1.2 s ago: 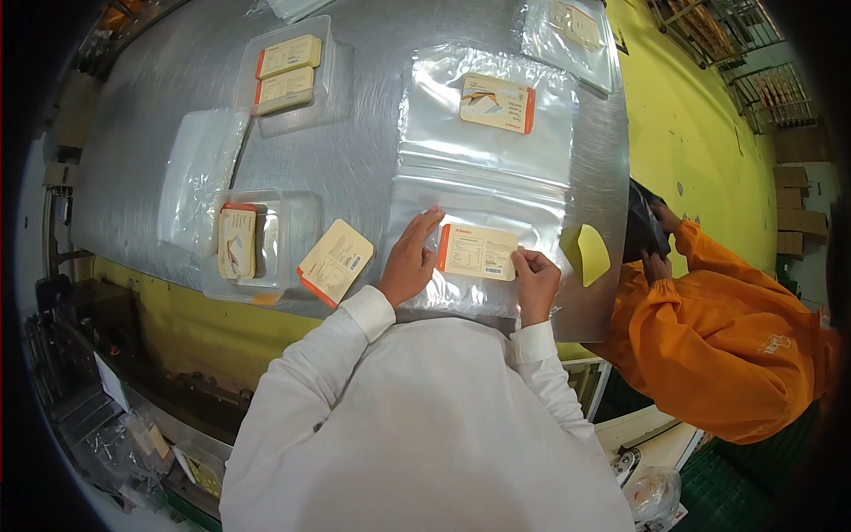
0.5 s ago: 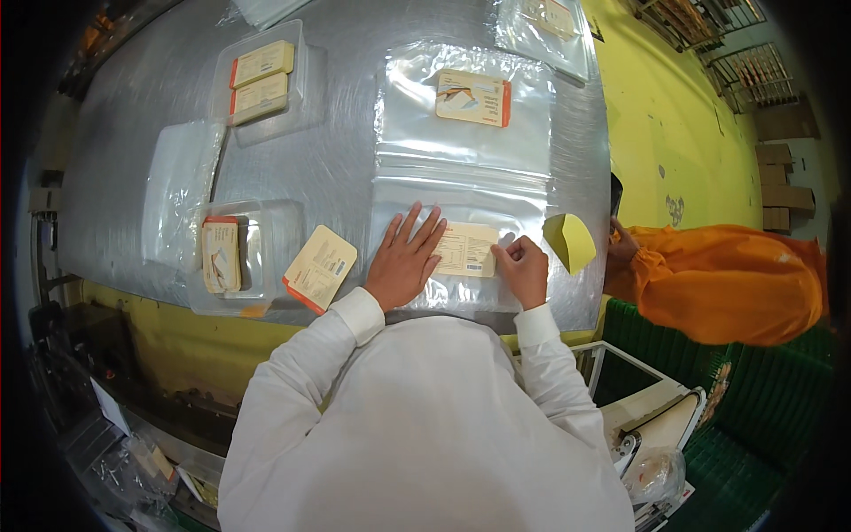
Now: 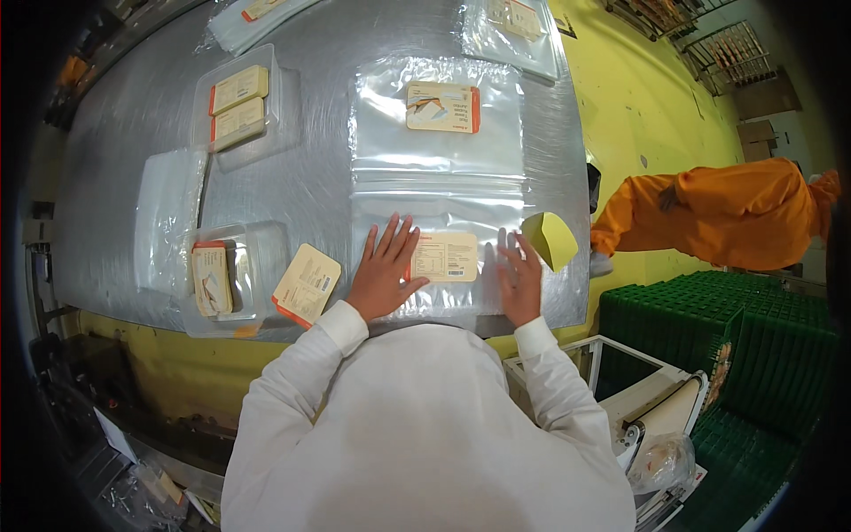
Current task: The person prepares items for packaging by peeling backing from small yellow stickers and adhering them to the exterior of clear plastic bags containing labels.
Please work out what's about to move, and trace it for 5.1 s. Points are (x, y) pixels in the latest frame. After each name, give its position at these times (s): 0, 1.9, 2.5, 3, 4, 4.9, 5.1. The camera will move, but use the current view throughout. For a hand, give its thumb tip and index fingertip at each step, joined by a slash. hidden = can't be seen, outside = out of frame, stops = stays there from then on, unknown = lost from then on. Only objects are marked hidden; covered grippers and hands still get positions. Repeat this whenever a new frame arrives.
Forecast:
cream and orange sticker label: (307, 283) (315, 282) (309, 278) (318, 279) (381, 237) stops
left hand: (422, 276)/(418, 233) (324, 259)/(315, 244) (331, 270)/(315, 255) (329, 300)/(321, 266) (383, 240)/(353, 205) (415, 259)/(410, 251) (416, 260)/(408, 250)
right hand: (501, 267)/(504, 243) (442, 237)/(448, 225) (376, 257)/(374, 243) (381, 255)/(381, 242) (402, 242)/(400, 242) (424, 257)/(419, 257) (426, 259)/(421, 259)

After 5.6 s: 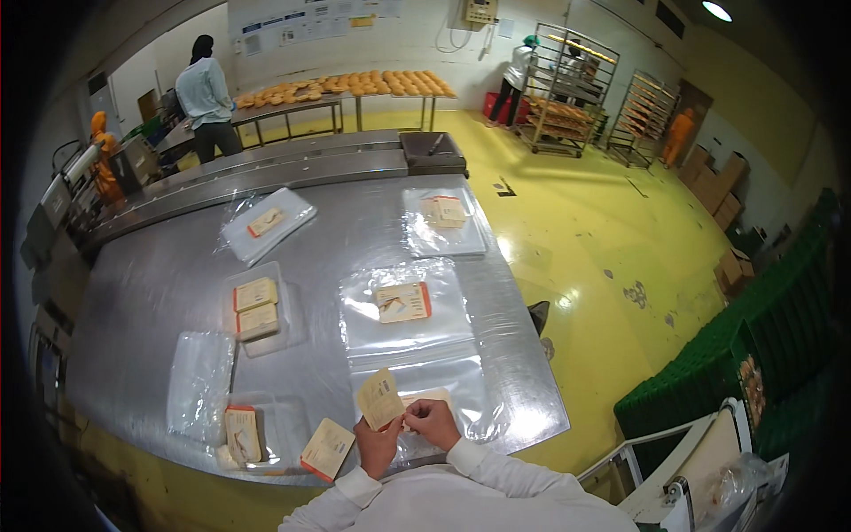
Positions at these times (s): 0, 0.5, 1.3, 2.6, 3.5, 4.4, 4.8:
cream and orange sticker label: (382, 400) (360, 394) (346, 398) (424, 375) (447, 398) (453, 386) (497, 379)
left hand: (400, 417)/(393, 409) (382, 416)/(349, 392) (342, 414)/(339, 414) (401, 413)/(402, 408) (387, 425)/(378, 401) (402, 443)/(408, 419) (397, 445)/(408, 422)
right hand: (402, 417)/(404, 417) (386, 416)/(390, 419) (346, 414)/(350, 417) (473, 368)/(471, 368) (477, 394)/(477, 395) (483, 390)/(480, 392) (520, 393)/(516, 393)

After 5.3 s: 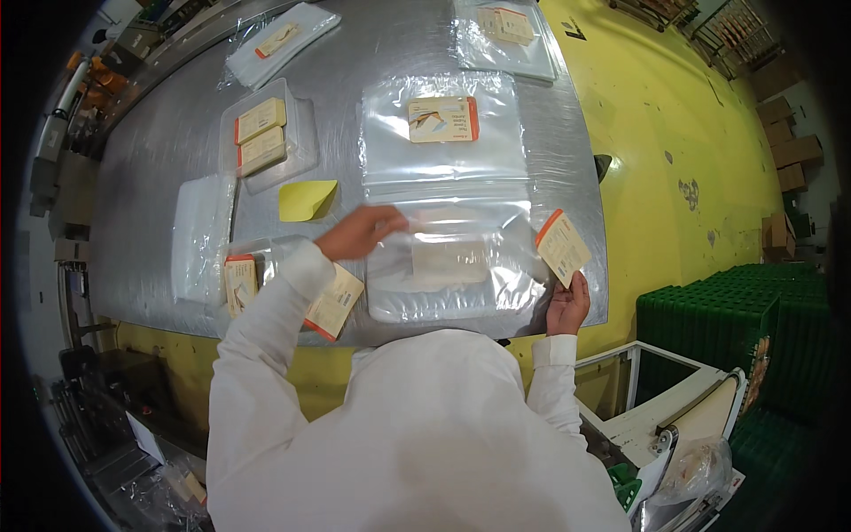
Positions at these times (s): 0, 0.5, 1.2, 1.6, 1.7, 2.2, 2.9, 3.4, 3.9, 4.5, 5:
clear plastic bag: (448, 226) (441, 124) (438, 126) (438, 126) (438, 126) (438, 126) (438, 126) hidden hidden hidden hidden
cream and orange sticker label: (562, 247) (554, 250) (463, 261) (458, 258) (456, 257) (441, 260) (454, 260) hidden hidden hidden hidden
clear plastic bag: (448, 275) (448, 275) (448, 275) (448, 275) (448, 275) (448, 275) (450, 252) (428, 125) (441, 126) stops
cream and orange sticker label: (335, 301) (335, 301) (335, 301) (335, 301) (335, 301) (335, 301) (319, 302) (338, 290) (337, 294) (368, 226) (356, 218)
left hand: (403, 225)/(406, 227) (367, 101)/(368, 95) (404, 275)/(403, 242) (412, 274)/(410, 241) (417, 274)/(416, 240) (420, 279)/(425, 247) (376, 290)/(374, 263) (355, 292)/(336, 270) (343, 289)/(334, 274) (387, 239)/(380, 226) (404, 246)/(395, 230)
right hand: (578, 275)/(574, 271) (575, 274)/(572, 271) (499, 260)/(498, 257) (493, 257)/(493, 255) (492, 258)/(494, 256) (459, 276)/(452, 246) (473, 283)/(478, 273) (482, 99)/(483, 95) (424, 243)/(423, 228) (415, 233)/(419, 240) (427, 246)/(421, 244)

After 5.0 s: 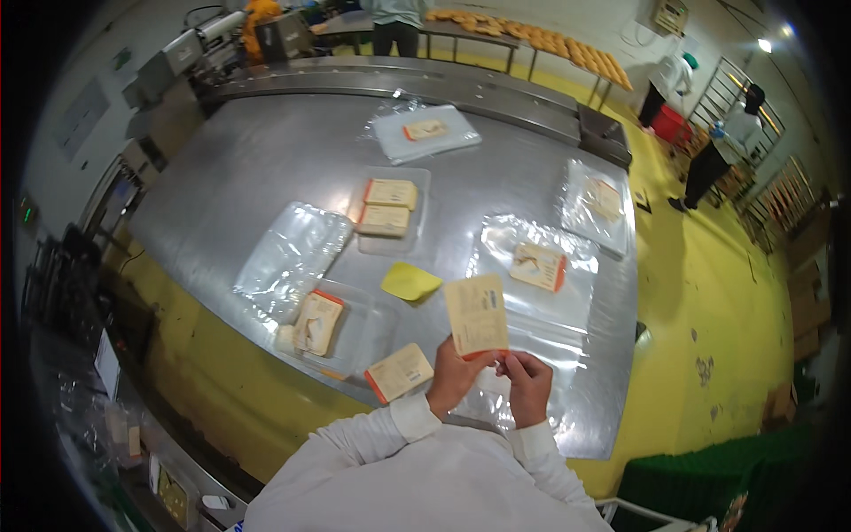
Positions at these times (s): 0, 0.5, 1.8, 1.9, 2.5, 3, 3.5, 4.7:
cream and orange sticker label: (477, 318) (479, 325) (428, 322) (425, 323) (421, 324) (419, 319) (425, 326) (514, 377)
yellow backing paper: hidden hidden hidden hidden hidden hidden (431, 368) (382, 332)
left hand: (497, 352)/(492, 338) (490, 356)/(473, 334) (445, 357)/(413, 322) (440, 356)/(425, 331) (430, 358)/(428, 355) (428, 362)/(427, 353) (423, 354)/(418, 353) (474, 377)/(488, 348)
right hand: (508, 358)/(502, 355) (497, 362)/(494, 359) (447, 358)/(445, 361) (446, 357)/(443, 360) (433, 354)/(431, 357) (439, 353)/(435, 355) (442, 357)/(445, 360) (540, 381)/(538, 381)

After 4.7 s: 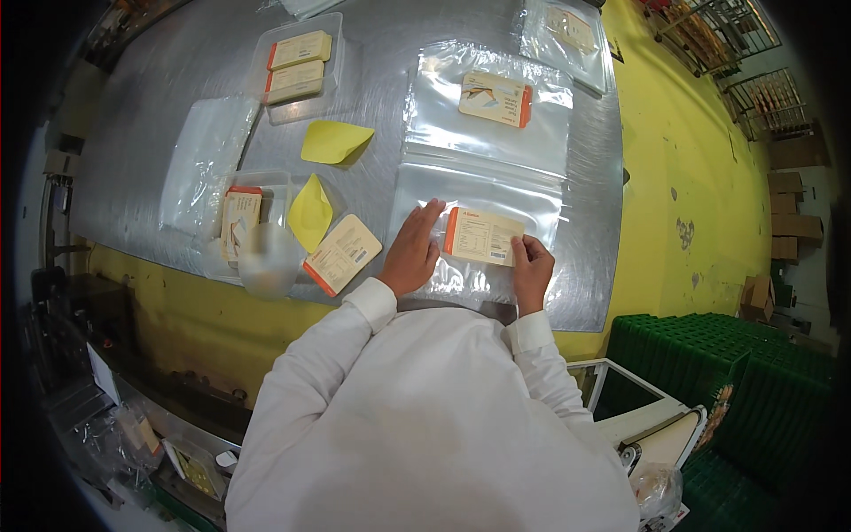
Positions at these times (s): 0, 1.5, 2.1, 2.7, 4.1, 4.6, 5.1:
cream and orange sticker label: (483, 237) (475, 239) (497, 190) hidden hidden hidden hidden
clear plastic bag: (477, 234) (477, 234) (488, 185) (491, 107) stops
cream and orange sticker label: (342, 254) (342, 254) (354, 250) (358, 249) (412, 197) (429, 206) (417, 198)
left hand: (434, 243)/(444, 205) (434, 254)/(458, 227) (364, 225)/(368, 201) (367, 266)/(355, 226) (429, 239)/(420, 226) (437, 247)/(428, 230) (428, 239)/(390, 199)
right hand: (515, 239)/(513, 239) (505, 284)/(507, 267) (549, 166)/(549, 157) (476, 193)/(477, 179) (441, 239)/(436, 238) (444, 244)/(444, 245) (434, 240)/(434, 240)

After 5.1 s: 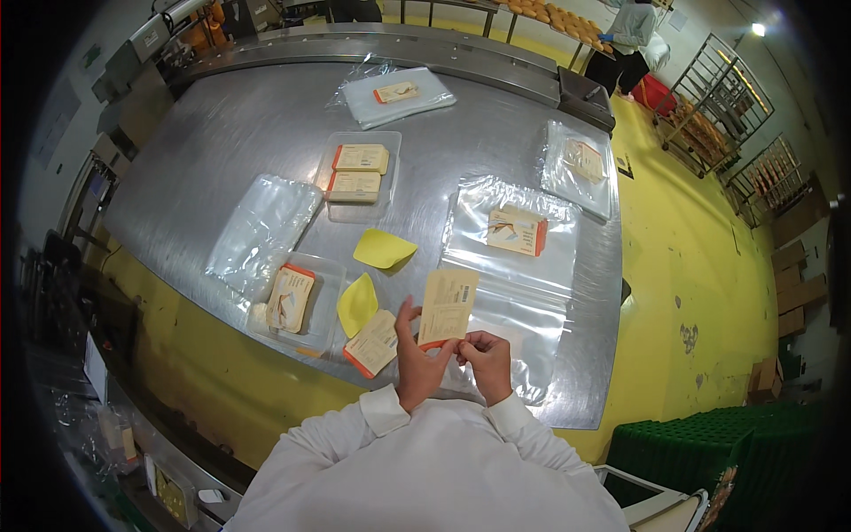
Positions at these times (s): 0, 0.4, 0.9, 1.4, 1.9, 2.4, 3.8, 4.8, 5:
cream and orange sticker label: (447, 307) (432, 309) (381, 267) (528, 338) (492, 348) (489, 348) (506, 314) hidden hidden
yellow backing paper: hidden (430, 327) (362, 305) (386, 279) stops
clear plastic bag: (503, 342) (503, 342) (503, 342) (503, 342) (503, 342) (503, 342) (498, 311) (524, 232) (524, 232)
cream and orange sticker label: (374, 343) (374, 343) (374, 343) (374, 343) (374, 343) (374, 343) (386, 337) (445, 306) (449, 297)
left hand: (455, 340)/(430, 305) (410, 325)/(406, 322) (354, 312)/(350, 303) (450, 347)/(459, 313) (449, 346)/(462, 313) (465, 351)/(473, 322) (395, 359)/(375, 326) (441, 320)/(422, 291) (461, 327)/(454, 313)
right hand: (458, 343)/(458, 343) (434, 326)/(439, 330) (445, 289)/(443, 283) (545, 341)/(543, 337) (513, 344)/(512, 345) (508, 344)/(512, 347) (549, 302)/(549, 297) (463, 335)/(463, 336) (474, 333)/(471, 331)

